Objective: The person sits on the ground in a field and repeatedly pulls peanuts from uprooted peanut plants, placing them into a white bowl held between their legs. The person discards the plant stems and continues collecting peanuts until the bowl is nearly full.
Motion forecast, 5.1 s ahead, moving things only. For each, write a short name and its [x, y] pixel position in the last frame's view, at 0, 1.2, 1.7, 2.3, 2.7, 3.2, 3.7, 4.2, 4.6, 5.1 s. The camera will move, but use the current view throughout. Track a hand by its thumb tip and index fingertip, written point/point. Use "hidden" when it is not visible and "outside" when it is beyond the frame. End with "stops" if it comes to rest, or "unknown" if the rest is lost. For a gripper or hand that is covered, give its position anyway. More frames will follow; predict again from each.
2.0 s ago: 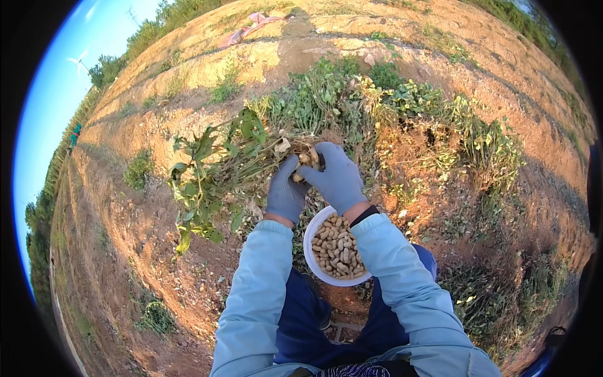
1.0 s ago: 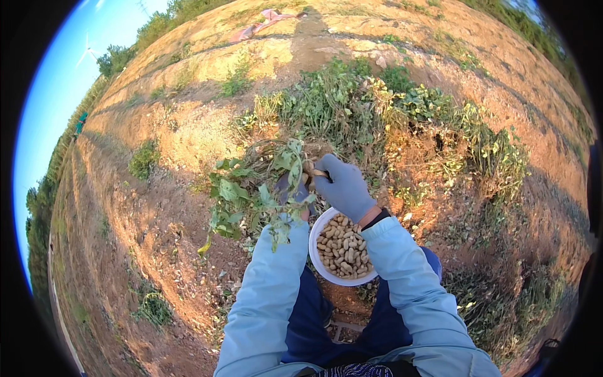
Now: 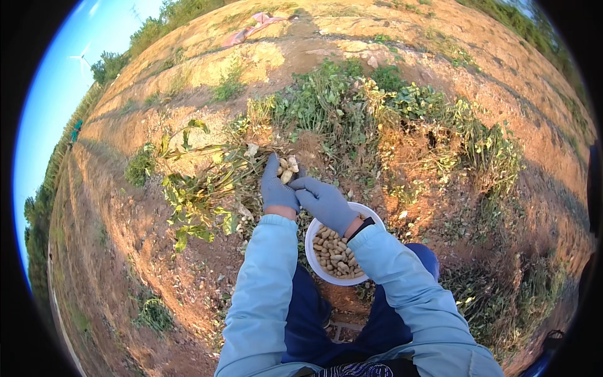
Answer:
leafy peanut plant with fibrous roots: [231, 174] [237, 168] [245, 162] [247, 159] [235, 171] [226, 176] [228, 168] [228, 166] [232, 156] [233, 170]
left hand: [271, 154]/[283, 157] [273, 153]/[282, 158] [285, 154]/[295, 160] [286, 154]/[292, 161] [262, 158]/[272, 160] [264, 155]/[275, 161] [272, 161]/[282, 162] [272, 160]/[282, 163] [277, 163]/[288, 167] [265, 163]/[278, 166]
right hand: [296, 194]/[295, 184] [322, 173]/[322, 161] [322, 172]/[317, 153] [318, 176]/[315, 173] [316, 182]/[316, 184] [304, 175]/[306, 168] [294, 172]/[297, 164] [288, 169]/[290, 158] [287, 177]/[291, 166] [290, 184]/[294, 179]

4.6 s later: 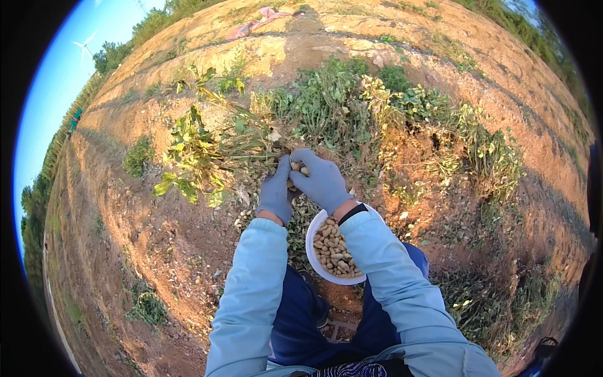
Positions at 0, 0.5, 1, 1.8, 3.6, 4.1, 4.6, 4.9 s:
leafy peanut plant with fibrous roots: [237, 148] [237, 163] [248, 162] [251, 159] [264, 153] [251, 133] [318, 148] [342, 119]
left hand: [283, 158]/[294, 162] [271, 157]/[283, 160] [276, 151]/[294, 154] [284, 154]/[293, 169] [299, 156]/[310, 161] [292, 158]/[288, 174] [298, 181]/[287, 172] [300, 173]/[283, 168]
right hand: [293, 172]/[298, 161] [297, 180]/[301, 174] [313, 167]/[312, 164] [313, 168]/[311, 169] [312, 171]/[309, 176] [316, 198]/[314, 189] [335, 143]/[337, 140] [363, 137]/[363, 142]

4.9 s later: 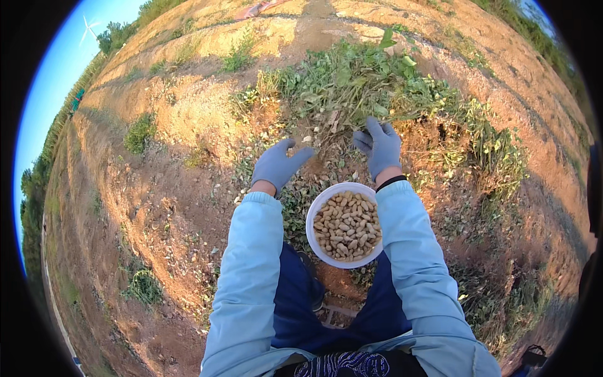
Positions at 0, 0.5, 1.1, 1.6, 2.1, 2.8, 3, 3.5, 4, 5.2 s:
leafy peanut plant with fibrous roots: [351, 99] [439, 118] hidden hidden hidden hidden hidden hidden hidden hidden
left hand: [305, 150]/[287, 145] [260, 134]/[264, 142] [263, 135]/[266, 142] [268, 143]/[266, 149] [294, 183]/[286, 175] [300, 184]/[291, 176] [300, 184]/[292, 176] [301, 184]/[292, 175] [284, 177]/[277, 170] [272, 224]/[269, 231]
right hand: [371, 118]/[370, 124] [436, 136]/[433, 140] [533, 313]/[529, 308] [485, 217]/[484, 216] [418, 178]/[429, 177] [415, 201]/[421, 196] [408, 202]/[413, 195] [410, 198]/[421, 187] [541, 289]/[546, 293] [387, 237]/[386, 226]

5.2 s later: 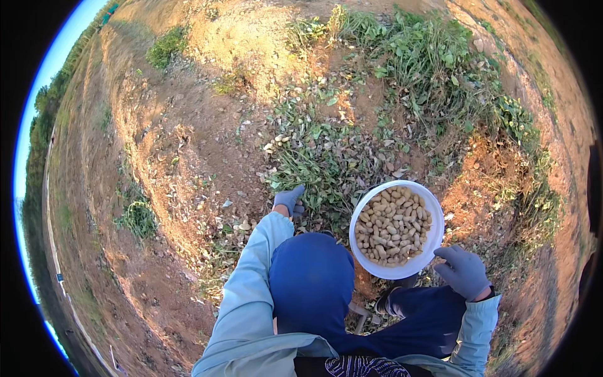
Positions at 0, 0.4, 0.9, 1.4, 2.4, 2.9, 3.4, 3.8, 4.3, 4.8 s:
small peanut plant with pod cluster: [297, 172] [294, 173] [227, 166] [239, 226] [239, 203] [226, 171] [241, 166] [238, 198] [244, 166] [270, 198]
left hand: [303, 188]/[295, 193] [283, 176]/[280, 174] [200, 173]/[205, 166] [217, 238]/[211, 237] [238, 219]/[230, 197] [226, 175]/[223, 161] [242, 177]/[240, 166] [224, 211]/[229, 199] [242, 178]/[243, 168] [246, 220]/[255, 207]
right hand: [438, 268]/[440, 255] [434, 263]/[435, 249] [429, 260]/[430, 247] [423, 258]/[424, 245] [422, 254]/[423, 241] [417, 231]/[418, 217] [425, 238]/[426, 227] stops

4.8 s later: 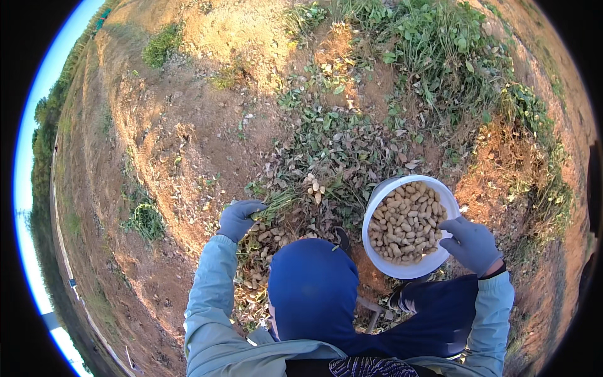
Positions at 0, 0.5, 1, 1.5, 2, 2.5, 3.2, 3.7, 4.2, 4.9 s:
small peanut plant with pod cluster: [278, 201] [246, 211] [263, 210] [263, 210] [263, 210] [263, 210] [263, 210] [263, 210] [263, 210] [240, 203]
single peanut pod with stalk: hidden hidden hidden hidden [342, 189] [316, 185] [262, 81] [322, 148] hidden hidden
left hand: [254, 220]/[263, 206] [241, 242]/[234, 223] [337, 204]/[340, 197] [342, 203]/[347, 199] [341, 188]/[345, 183] [315, 187]/[316, 179] [277, 96]/[276, 87] [322, 142]/[322, 136] [351, 186]/[335, 154] [241, 210]/[237, 198]
right hand: [444, 242]/[446, 229] [446, 244]/[447, 230] [451, 252]/[453, 237] [456, 253]/[456, 239] [454, 251]/[455, 237] [455, 252]/[457, 239] [456, 254]/[457, 238] [445, 234]/[447, 219] [434, 247]/[435, 232] [434, 242]/[435, 228]

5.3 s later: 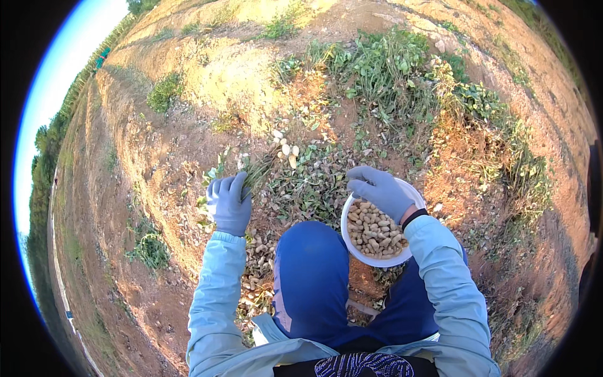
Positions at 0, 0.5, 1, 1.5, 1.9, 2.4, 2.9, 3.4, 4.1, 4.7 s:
small peanut plant with pod cluster: [254, 174] [326, 163] [344, 172] [344, 167] [341, 162] [368, 167] [351, 164] [370, 174] [385, 176] [377, 184]
left hand: [245, 190]/[244, 175] [306, 185]/[305, 158] [354, 179]/[348, 149] [353, 157]/[336, 151] [357, 148]/[337, 147] [365, 157]/[353, 152] [361, 154]/[349, 148] [369, 161]/[358, 155] [377, 169]/[365, 156] [369, 155]/[369, 162]
right hand: [353, 185]/[351, 177] [360, 146]/[355, 153] [368, 140]/[357, 142] [360, 155]/[359, 152] [376, 186]/[377, 171] [372, 154]/[376, 156] [386, 175]/[383, 170] [371, 170]/[371, 163] [389, 159]/[386, 159] [392, 175]/[387, 169]

